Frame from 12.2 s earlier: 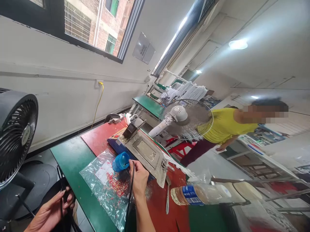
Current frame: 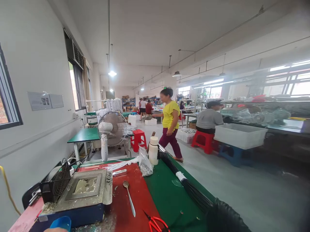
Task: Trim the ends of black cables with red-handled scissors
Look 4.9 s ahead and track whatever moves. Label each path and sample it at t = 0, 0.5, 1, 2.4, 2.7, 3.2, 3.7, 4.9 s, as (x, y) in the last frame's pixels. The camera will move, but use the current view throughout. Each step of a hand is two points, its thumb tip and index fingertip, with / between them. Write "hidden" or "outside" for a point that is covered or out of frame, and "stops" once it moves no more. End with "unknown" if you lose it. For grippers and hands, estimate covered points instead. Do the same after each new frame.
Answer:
clear water bottle with blue label: (103, 225) outside outside outside outside outside outside outside
white bottle cap: (85, 204) outside hidden outside outside outside outside outside

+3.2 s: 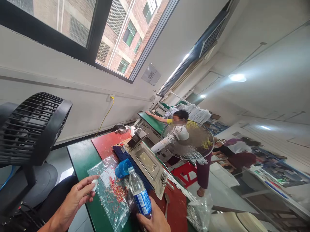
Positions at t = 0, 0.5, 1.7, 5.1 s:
white bottle cap: (94, 184) (95, 186) (100, 187) hidden
left hand: (96, 180)/(99, 175) (96, 182)/(99, 177) (98, 184)/(101, 180) outside
right hand: (142, 213)/(146, 196) (142, 213)/(146, 196) (139, 203)/(144, 191) outside

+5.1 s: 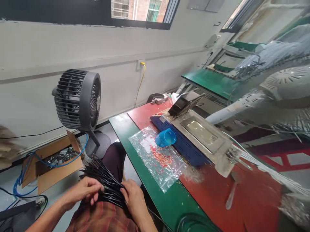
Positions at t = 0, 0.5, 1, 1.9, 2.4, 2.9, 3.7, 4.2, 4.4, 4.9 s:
red-handled scissors: hidden hidden outside outside outside outside (164, 195) (167, 191) (168, 189) (176, 182)
bunch of black cables: (109, 187) (111, 188) (125, 162) (146, 175) (140, 166) (142, 165) (144, 164) (147, 162) (149, 162) (149, 167)
left hand: (103, 182)/(104, 190) (110, 160)/(113, 157) (136, 163)/(137, 160) (158, 188)/(152, 181) (152, 174)/(145, 175) (154, 170)/(150, 170) (158, 165)/(153, 171) (162, 166)/(154, 171) (163, 166)/(155, 170) (162, 175)/(158, 175)

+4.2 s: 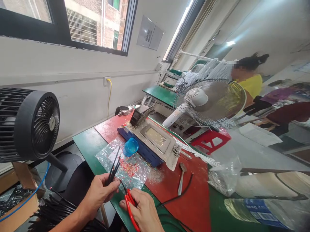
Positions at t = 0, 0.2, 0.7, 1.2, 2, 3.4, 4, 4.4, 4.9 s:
red-handled scissors: (130, 205) (132, 202) (134, 192) (127, 198) (125, 205) (127, 204) (126, 201) (129, 205) (129, 199)
bunch of black cables: (110, 179) (112, 178) (110, 184) (109, 190) (110, 192) (108, 187) (109, 190) (108, 189) (106, 187)
left hand: (122, 179)/(118, 186) (124, 179)/(119, 185) (121, 189)/(121, 190) (118, 194)/(116, 203) (118, 200)/(117, 208) (116, 195)/(116, 198) (118, 199)/(117, 203) (117, 196)/(116, 199) (117, 196)/(117, 197)
right hand: (121, 200)/(134, 208) (123, 198)/(135, 205) (127, 182)/(125, 194) (121, 187)/(119, 199) (119, 192)/(116, 201) (118, 201)/(117, 200) (122, 192)/(119, 195) (118, 197)/(120, 199) (122, 189)/(122, 197)

